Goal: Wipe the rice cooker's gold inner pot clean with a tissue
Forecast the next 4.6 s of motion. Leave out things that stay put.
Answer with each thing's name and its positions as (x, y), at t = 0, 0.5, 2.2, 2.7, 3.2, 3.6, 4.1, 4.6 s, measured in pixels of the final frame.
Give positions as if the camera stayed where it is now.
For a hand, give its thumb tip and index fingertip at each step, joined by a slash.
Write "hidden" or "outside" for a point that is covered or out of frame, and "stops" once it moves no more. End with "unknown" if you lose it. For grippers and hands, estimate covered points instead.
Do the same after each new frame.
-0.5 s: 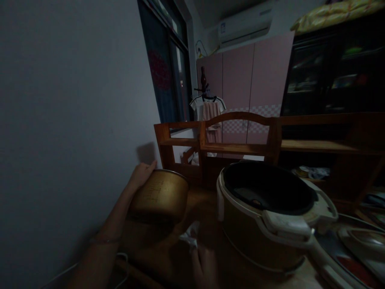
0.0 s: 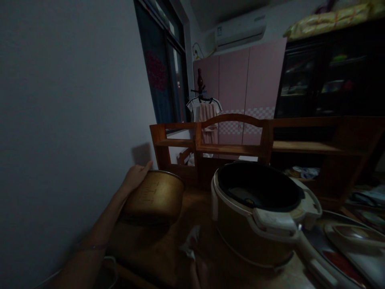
gold inner pot: (153, 197) (146, 199) (148, 201) (155, 210) (158, 211) (161, 212) (162, 218) (155, 212)
white tissue: (189, 238) (193, 242) (194, 242) (202, 233) (208, 230) (208, 230) (207, 231) (172, 212)
left hand: (152, 163)/(143, 177) (143, 171)/(142, 174) (149, 164)/(144, 177) (144, 169)/(139, 184) unknown

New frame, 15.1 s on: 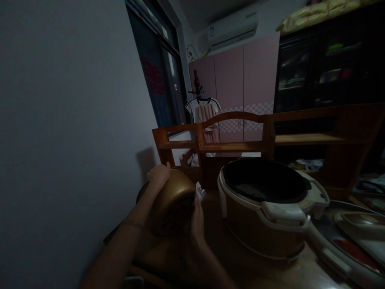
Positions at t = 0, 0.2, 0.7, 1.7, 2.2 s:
white tissue: (200, 193) (196, 193) (180, 204) (193, 213) (198, 196)
right hand: (199, 199)/(196, 191) (191, 203)/(192, 193) (172, 222)/(174, 203) (189, 227)/(187, 209) (196, 206)/(198, 192)

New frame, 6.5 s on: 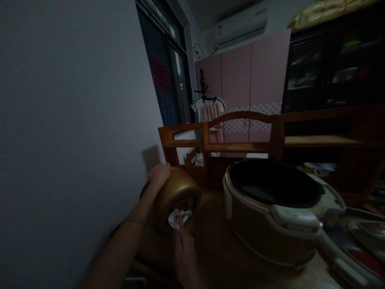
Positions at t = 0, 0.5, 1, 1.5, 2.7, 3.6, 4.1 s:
white tissue: (179, 218) (178, 216) (181, 213) (185, 209) (172, 228) (231, 256) hidden
left hand: (168, 163)/(165, 170) (170, 163)/(166, 170) (170, 163)/(167, 170) (170, 162)/(167, 170) (173, 162)/(169, 169) (185, 162)/(175, 171) (191, 172)/(184, 177)
right hand: (178, 229)/(179, 215) (177, 228)/(176, 213) (179, 225)/(179, 210) (181, 223)/(183, 208) (172, 243)/(169, 226) (239, 270)/(232, 259) unknown

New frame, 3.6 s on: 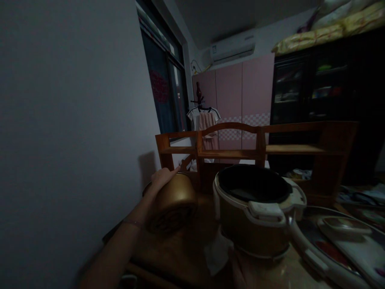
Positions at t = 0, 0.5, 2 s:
gold inner pot: (171, 202) (170, 204) (267, 167)
white tissue: (218, 251) hidden (237, 263)
left hand: (179, 167)/(169, 176) (184, 176)/(177, 181) (300, 140)/(270, 148)

